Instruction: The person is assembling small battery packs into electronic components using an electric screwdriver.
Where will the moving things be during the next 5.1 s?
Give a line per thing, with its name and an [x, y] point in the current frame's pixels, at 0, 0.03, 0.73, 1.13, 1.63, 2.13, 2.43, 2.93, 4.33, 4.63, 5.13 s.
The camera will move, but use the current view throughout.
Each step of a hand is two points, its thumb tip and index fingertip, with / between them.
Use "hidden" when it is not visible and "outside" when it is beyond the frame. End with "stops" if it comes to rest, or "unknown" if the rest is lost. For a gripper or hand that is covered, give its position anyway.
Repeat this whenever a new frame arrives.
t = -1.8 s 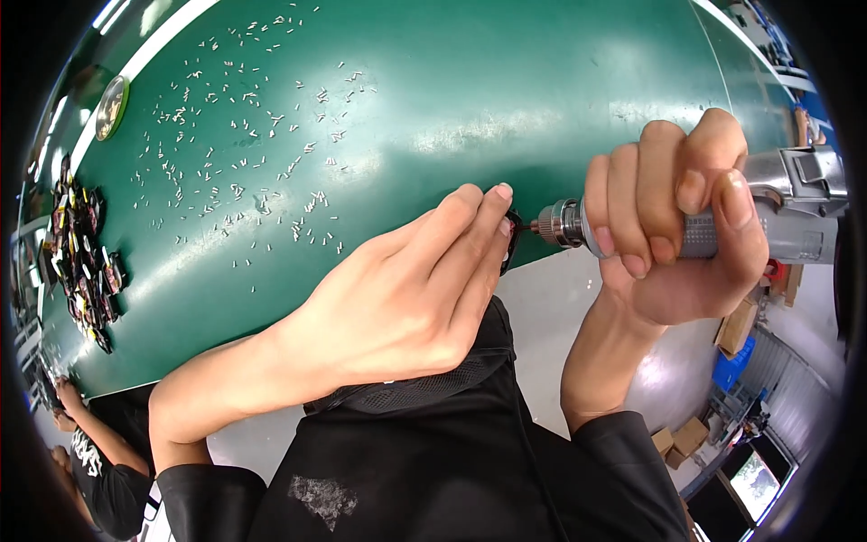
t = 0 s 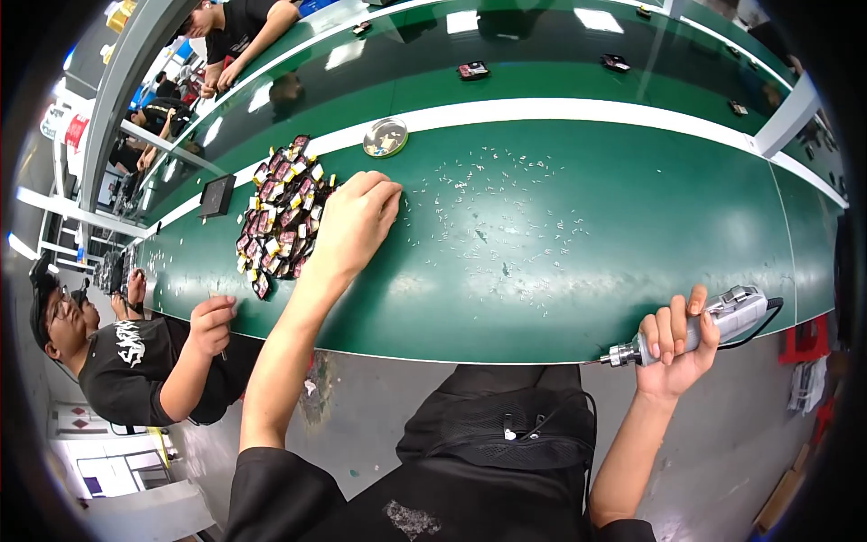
silver electric screwdriver: [694, 329] [694, 331] [684, 377] [678, 378] [677, 369] [691, 333] [689, 326] [696, 346] [731, 350] [727, 321] [723, 314]
black component with battery pack: [473, 70] [473, 70] [473, 70] [473, 70] [473, 70] [473, 70] [424, 77] [616, 268] [630, 332] [635, 334] [637, 336]
tiny silver screw: hidden hidden [556, 375] [567, 382] [575, 368] [586, 343] [582, 346] [591, 365] [650, 345] [648, 317] hidden
left hand: [397, 199]/[397, 192] [400, 199]/[401, 192] [553, 374]/[565, 377] [561, 379]/[564, 380] [555, 370]/[572, 362] [428, 112]/[424, 90] [436, 85]/[412, 73] [590, 280]/[627, 250] [590, 347]/[622, 324] stops
right hand: [708, 311]/[698, 313] [709, 313]/[698, 314] [752, 358]/[741, 349] [749, 361]/[737, 352] [742, 353]/[728, 343] [718, 312]/[709, 312] [710, 308]/[701, 310] [713, 331]/[701, 333] [776, 344]/[759, 337] [772, 304]/[751, 297] [748, 296]/[727, 306]

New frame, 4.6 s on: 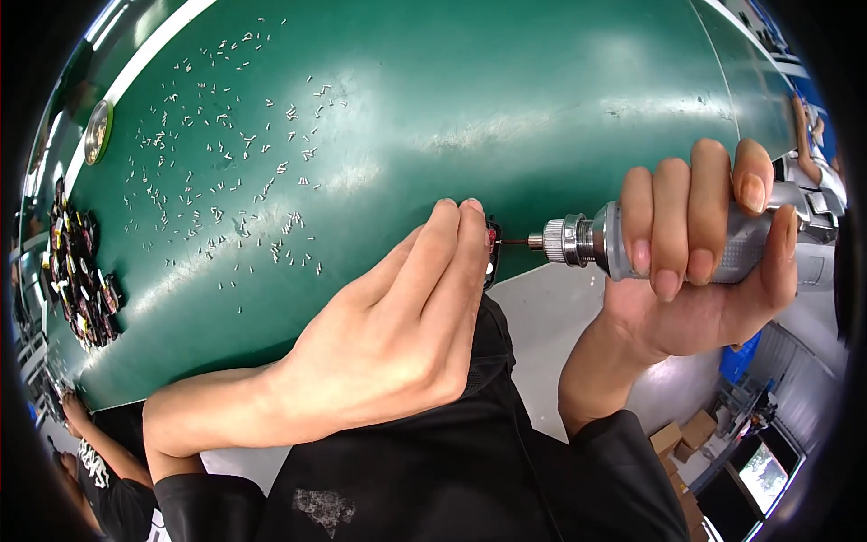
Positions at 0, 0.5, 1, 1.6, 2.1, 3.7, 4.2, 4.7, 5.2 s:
silver electric screwdriver: [691, 240] [694, 250] [737, 303] [602, 221] [611, 222] [567, 424] [606, 293] [583, 220] [593, 235]
black component with battery pack: [489, 251] [495, 252] [481, 239] [56, 277] hidden hidden hidden hidden hidden
black component with battery pack: hidden hidden hidden hidden hidden hidden hidden [149, 28] [342, 69]
tiny silver screw: hidden hidden hidden hidden hidden [369, 377] [383, 324] [381, 304] [385, 329]
left hand: [424, 281]/[457, 239] [433, 285]/[462, 241] [431, 288]/[450, 241] [86, 269]/[70, 250] [127, 241]/[125, 226] [350, 376]/[362, 373] [155, 278]/[169, 236] [145, 28]/[124, 19] [325, 74]/outside
right hand: [792, 224]/[755, 204] [763, 219]/[707, 231] [691, 343]/[654, 287] [646, 189]/[622, 191] [649, 188]/[628, 193] [720, 445]/[695, 425] [707, 250]/[688, 250] [614, 185]/[593, 192] [609, 206]/[587, 214]

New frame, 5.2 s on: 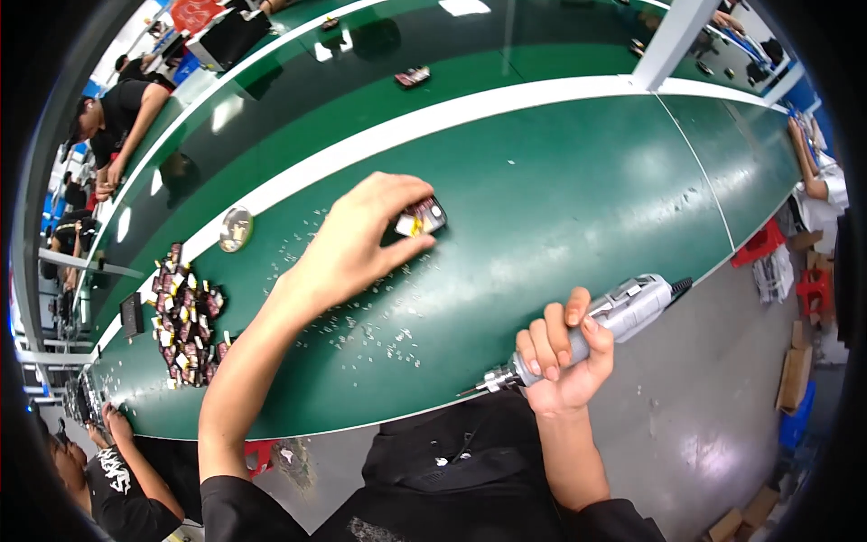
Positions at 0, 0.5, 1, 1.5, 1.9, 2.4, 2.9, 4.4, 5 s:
silver electric screwdriver: [583, 333] [587, 384] [565, 386] [585, 376] [634, 332] [606, 312] [603, 318] [579, 320] [569, 328]
black component with battery pack: [421, 218] [500, 335] [510, 343] [532, 342] [516, 346] [511, 341] [511, 350] hidden hidden
tiny silver screw: [459, 394] [467, 441] [445, 439] [490, 393] [528, 348] [517, 337] hidden hidden hidden
left hand: [424, 240]/[430, 188] [482, 331]/[504, 310] [491, 346]/[500, 328] [499, 375]/[511, 342] [479, 378]/[502, 344] [488, 373]/[501, 346] [489, 374]/[505, 344] [255, 304]/[253, 297] [297, 347]/[295, 353]
right hand: [590, 314]/[578, 321] [598, 366]/[584, 374] [557, 371]/[543, 377] [567, 370]/[556, 371] [699, 300]/[665, 299] [664, 273]/[630, 281] [618, 294]/[598, 313] [589, 296]/[577, 304] [590, 300]/[575, 308]

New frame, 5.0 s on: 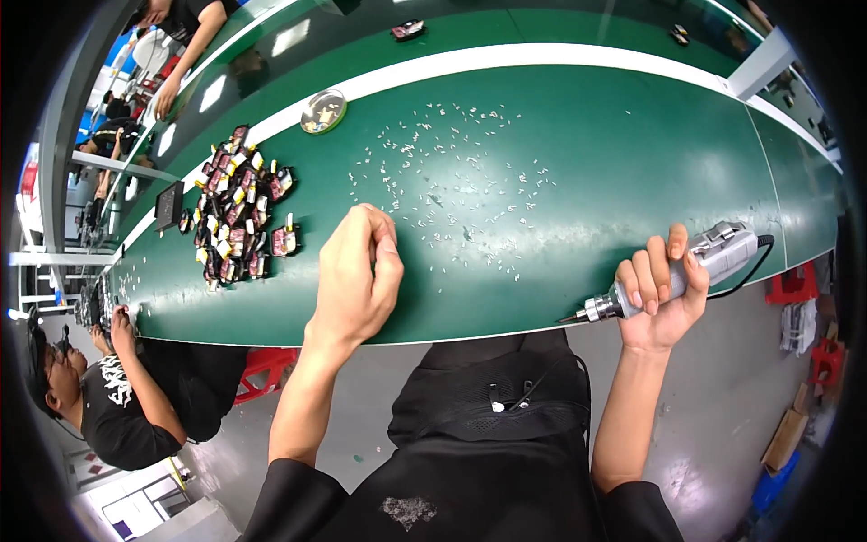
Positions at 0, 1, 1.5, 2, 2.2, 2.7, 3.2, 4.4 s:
silver electric screwdriver: [671, 275] [665, 337] [671, 315] [674, 281] [672, 279] [676, 290] [673, 334] [691, 320]
black component with battery pack: [408, 30] [408, 30] [408, 30] [408, 30] [363, 32] [577, 166] [609, 268] [607, 300]
tiny silver screw: hidden [531, 346] [543, 331] [552, 305] [551, 308] [564, 324] [563, 369] hidden
left hand: [386, 235]/[382, 242] [522, 340]/[533, 351] [525, 320]/[534, 307] [331, 62]/[318, 54] [377, 48]/[343, 42] [542, 191]/[582, 148] [591, 272]/[617, 253] [576, 310]/[607, 279]
right hand: [693, 252]/[679, 256] [736, 317]/[719, 306] [730, 287]/[716, 281] [695, 255]/[685, 256] [689, 258]/[678, 261] [689, 274]/[680, 274] [684, 319]/[672, 322] [699, 318]/[686, 319]

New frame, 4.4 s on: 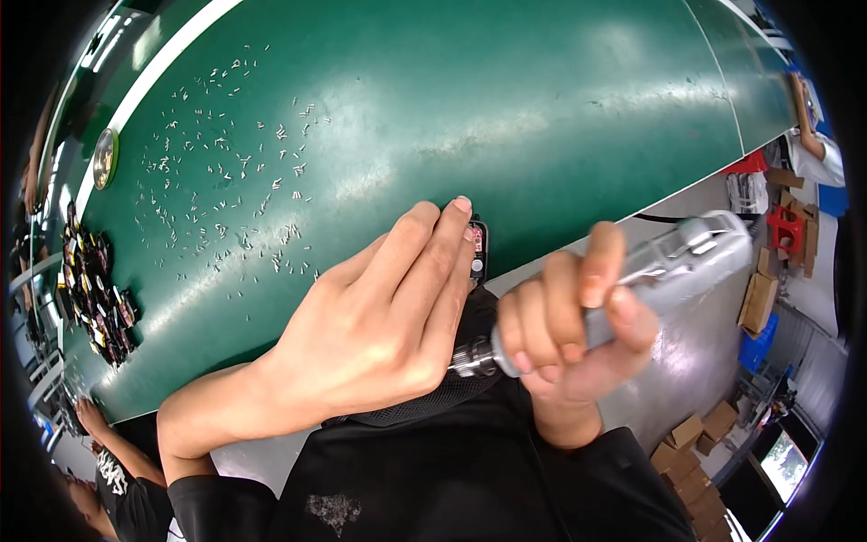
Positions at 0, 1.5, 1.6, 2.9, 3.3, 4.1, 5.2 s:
silver electric screwdriver: [610, 298] [647, 229] [647, 230] [643, 220] [634, 208] [693, 214] [596, 212]
left hand: [423, 287]/[453, 236] [423, 288]/[453, 239] [423, 287]/[452, 238] [421, 278]/[449, 236] [419, 285]/[450, 239] [428, 284]/[452, 237] [142, 223]/[138, 207]
right hand: [627, 293]/[600, 297] [769, 207]/[723, 188] [770, 208]/[723, 189] [761, 190]/[713, 163] [746, 156]/[690, 159] [674, 276]/[621, 217] [618, 167]/[594, 177]

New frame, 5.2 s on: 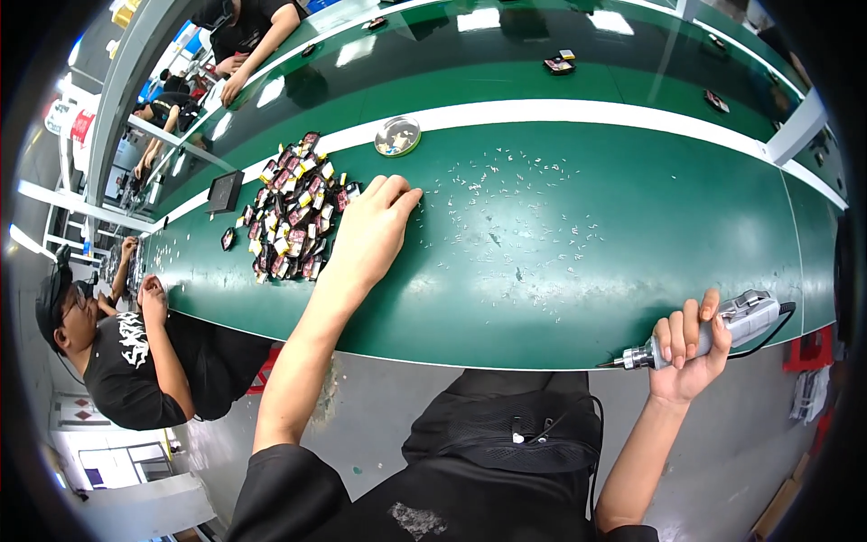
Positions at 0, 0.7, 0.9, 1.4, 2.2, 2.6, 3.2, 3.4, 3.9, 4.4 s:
silver electric screwdriver: [704, 335] [701, 332] [700, 331] [699, 330] [702, 343] [693, 386] [688, 391] [690, 381] [696, 340] [696, 334]
black component with battery pack: [558, 64] [558, 64] [558, 64] [558, 64] [558, 64] [558, 64] [558, 64] [558, 64] [558, 64] [467, 55]
tiny silver screw: hidden hidden hidden hidden hidden [561, 377] [575, 388] [585, 381] [592, 349] [589, 356]
left hand: [410, 207]/[417, 194] [409, 207]/[421, 191] [418, 199]/[425, 186] [425, 194]/[431, 185] [515, 321]/[517, 322] [552, 373]/[562, 381] [570, 383]/[567, 392] [575, 379]/[575, 383] [455, 142]/[453, 140] [460, 75]/[445, 58]
right hand: [720, 313]/[708, 317] [719, 312]/[708, 315] [720, 311]/[708, 313] [719, 310]/[707, 312] [735, 320]/[724, 319] [759, 365]/[749, 356] [748, 381]/[734, 367] [748, 365]/[735, 355] [726, 320]/[715, 320] [713, 318]/[703, 320]

